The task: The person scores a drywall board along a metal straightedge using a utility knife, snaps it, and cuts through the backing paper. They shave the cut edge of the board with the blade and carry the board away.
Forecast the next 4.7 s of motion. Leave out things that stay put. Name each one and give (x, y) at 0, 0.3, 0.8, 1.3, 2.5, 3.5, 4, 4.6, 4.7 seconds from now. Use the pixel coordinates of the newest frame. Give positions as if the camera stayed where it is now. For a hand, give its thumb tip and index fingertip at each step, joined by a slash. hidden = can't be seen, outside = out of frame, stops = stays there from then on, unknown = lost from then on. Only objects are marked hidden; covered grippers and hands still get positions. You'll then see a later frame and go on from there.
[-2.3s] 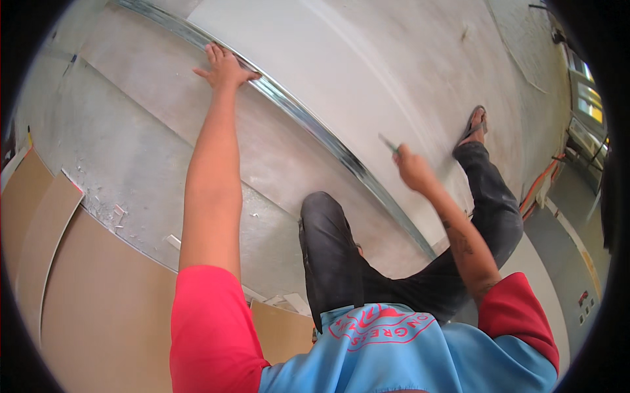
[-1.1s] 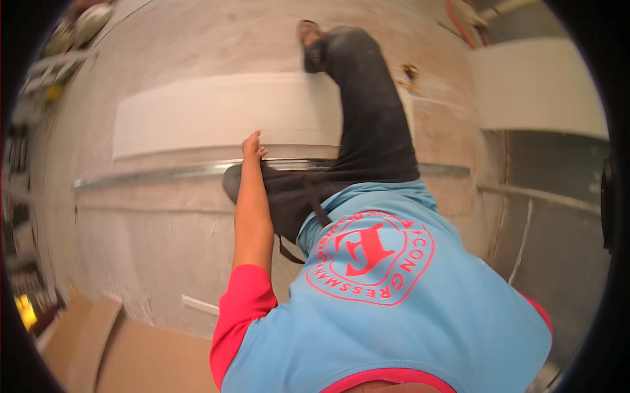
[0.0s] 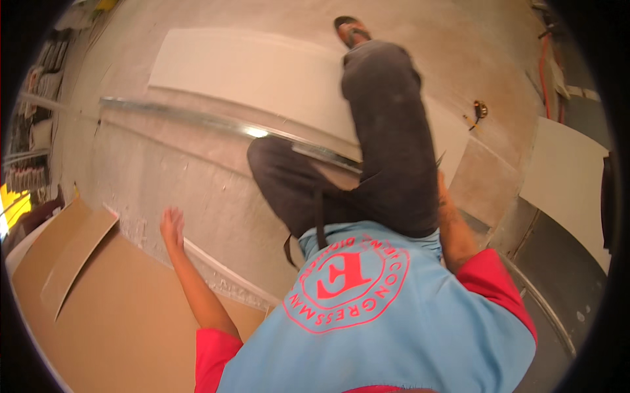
green utility knife: (439, 163) (424, 161) (434, 176) (443, 189) (435, 170) (469, 126) (413, 80) (451, 101) (448, 106)
long drywall board: (310, 86) (310, 86) (310, 86) (288, 88) (280, 78) (296, 59) (311, 44) (299, 69) (300, 77)
left hand: (157, 233)/(161, 230) (184, 162)/(190, 157) (294, 124)/(297, 131) (300, 129)/(296, 139) (307, 113)/(305, 121) (309, 76)/(310, 83) (312, 27)/(300, 23) (286, 51)/(288, 46) (289, 61)/(290, 55)
right hand: (405, 163)/(405, 166) (416, 152)/(414, 157) (405, 172)/(399, 173) (440, 168)/(438, 170) (438, 155)/(436, 157) (460, 124)/(463, 125) (420, 84)/(421, 79) (450, 106)/(456, 104) (447, 111)/(452, 109)

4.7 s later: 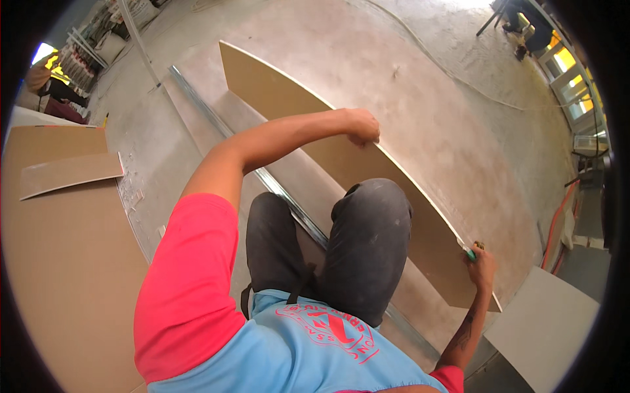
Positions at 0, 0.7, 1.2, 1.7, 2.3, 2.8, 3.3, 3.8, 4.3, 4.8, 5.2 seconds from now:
green utility knife: (469, 253) (457, 230) (437, 275) (441, 279) (453, 244) (471, 267) (447, 285) (442, 276) (382, 229) (362, 179) (376, 194)
long drywall board: (362, 162) (373, 166) (373, 205) (361, 214) (364, 220) (366, 218) (367, 222) (360, 221) (355, 206) (341, 191) (349, 193)
long narrow drywall strip: hidden hidden hidden (390, 194) (390, 201) (390, 201) (393, 204) (389, 201) (378, 187) (365, 172) (372, 179)
left hand: (362, 146)/(366, 141) (368, 130)/(373, 131) (354, 138)/(357, 139) (347, 149)/(352, 152) (346, 157)/(350, 160) (348, 154)/(348, 155) (348, 153)/(344, 154) (343, 152)/(344, 154) (345, 149)/(343, 151) stops
right hand: (465, 256)/(471, 256) (461, 232)/(461, 233) (443, 268)/(443, 271) (452, 282)/(449, 281) (450, 247)/(453, 250) (472, 260)/(470, 267) (453, 285)/(449, 283) (448, 278)/(445, 276) (391, 236)/(386, 235) (358, 184)/(366, 187) (372, 198)/(380, 203)

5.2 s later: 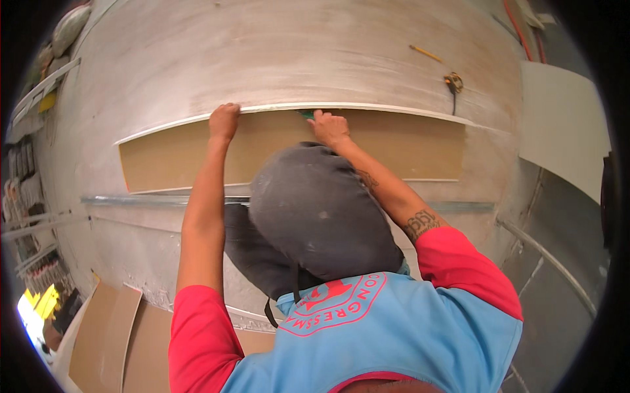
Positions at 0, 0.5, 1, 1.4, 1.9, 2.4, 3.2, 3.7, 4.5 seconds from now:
green utility knife: (308, 115) (394, 138) (468, 168) (328, 95) (170, 216) (129, 179) (126, 149) (175, 128) (231, 124)
long drywall board: (285, 136) (322, 139) (284, 108) (215, 149) (223, 139) (235, 145) stops
long narrow drywall strip: (290, 106) (314, 105) (286, 94) (287, 80) (270, 67) (277, 86) (281, 84) (296, 77) (282, 109)
left hand: (235, 112)/(236, 114) (242, 110)/(240, 112) (232, 111)/(236, 104) (245, 93)/(254, 94) (172, 216)/(177, 214) (132, 180)/(135, 177) (126, 148)/(133, 146) (177, 128)/(182, 128) (211, 122)/(209, 125)
right hand: (308, 122)/(320, 118) (507, 188)/(509, 190) (463, 169)/(468, 168) (320, 113)/(324, 104) (264, 95)/(268, 74) (284, 103)/(287, 93) (277, 102)/(283, 100) (271, 100)/(279, 97) (243, 132)/(248, 119)

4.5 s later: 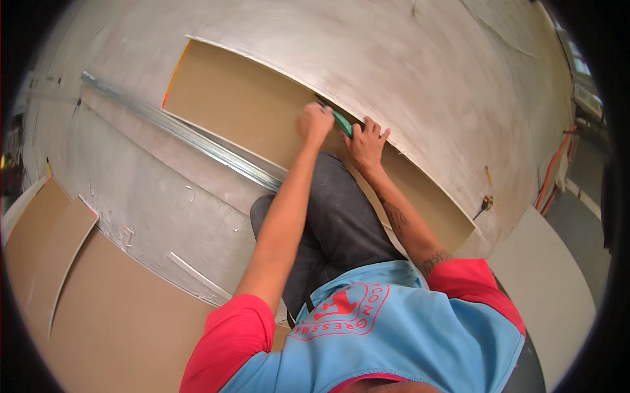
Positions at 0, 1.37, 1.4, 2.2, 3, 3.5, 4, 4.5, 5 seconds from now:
green utility knife: (340, 120) (460, 255) (462, 257) (396, 152) (443, 191) (446, 229) (480, 232) (474, 248) (483, 232)
long drywall board: (330, 138) (330, 138) (330, 138) (372, 170) (393, 198) (401, 199) (427, 180) (393, 142) (395, 143)
long narrow drywall strip: (349, 116) (370, 93) (376, 88) (472, 221) stops
left hand: (325, 104)/(319, 104) (286, 46)/(291, 47) (292, 38)/(299, 38) (203, 276)/(199, 279) (346, 143)/(354, 125) (328, 148)/(333, 135) (338, 131)/(341, 124) (332, 130)/(335, 124) (337, 128)/(339, 123)
right hand: (346, 136)/(359, 130) (456, 252)/(460, 251) (456, 257)/(461, 257) (396, 159)/(402, 155) (433, 201)/(431, 199) (445, 234)/(446, 231) (482, 230)/(487, 228) (494, 245)/(488, 241) (486, 234)/(486, 234)

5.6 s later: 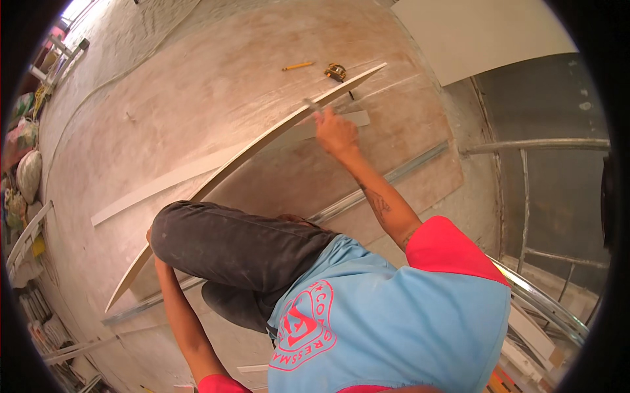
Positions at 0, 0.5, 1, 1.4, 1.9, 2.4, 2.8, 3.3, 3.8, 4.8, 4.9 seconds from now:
green utility knife: (317, 109) (341, 96) (327, 106) (345, 93) (384, 84) (388, 76) (376, 70) (350, 71) (361, 67) (328, 77) (296, 91)
long drywall board: (231, 165) (232, 165) (236, 162) (239, 160) (243, 157) (238, 137) (250, 123) (249, 122) (249, 122) (227, 141) (223, 142)
left hand: (169, 225)/(168, 222) (168, 226)/(169, 224) (166, 228)/(168, 227) (168, 230)/(169, 228) (171, 231)/(170, 228) (177, 182)/(172, 176) (197, 160)/(194, 157) (203, 155)/(200, 150) (202, 156)/(201, 148) (165, 191)/(159, 192) (164, 191)/(159, 192)
right hand: (314, 117)/(327, 119) (338, 104)/(349, 110) (337, 106)/(347, 112) (353, 97)/(362, 103) (386, 82)/(391, 90) (383, 77)/(380, 80) (377, 67)/(377, 80) (349, 69)/(352, 79) (356, 65)/(358, 75) (325, 75)/(330, 86) (294, 88)/(302, 99)

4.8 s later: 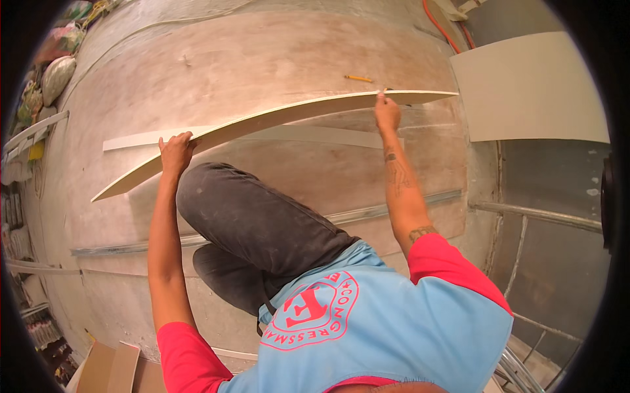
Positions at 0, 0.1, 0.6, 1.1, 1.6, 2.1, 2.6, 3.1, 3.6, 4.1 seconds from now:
green utility knife: (381, 96) (351, 98) (365, 99) (246, 112) (296, 117) (184, 158) (245, 122) (235, 115) (190, 137) (206, 139)
long drywall board: (274, 118) (270, 118) (265, 115) (244, 125) (228, 127) (226, 130) (227, 127) (229, 121) (237, 118) (237, 124)
left hand: (196, 141)/(189, 140) (196, 141)/(189, 140) (199, 135)/(193, 134) (184, 141)/(178, 141) (170, 147)/(161, 146) (169, 149)/(161, 146) (182, 140)/(162, 129) (239, 114)/(228, 100) (198, 136)/(183, 130) (210, 154)/(199, 130)
right hand: (379, 94)/(379, 106) (351, 95)/(353, 107) (355, 94)/(353, 108) (245, 112)/(252, 121) (288, 95)/(290, 107) (182, 147)/(189, 153) (234, 104)/(241, 113) (221, 102)/(234, 109) (258, 112)/(268, 101) (261, 116)/(272, 107)

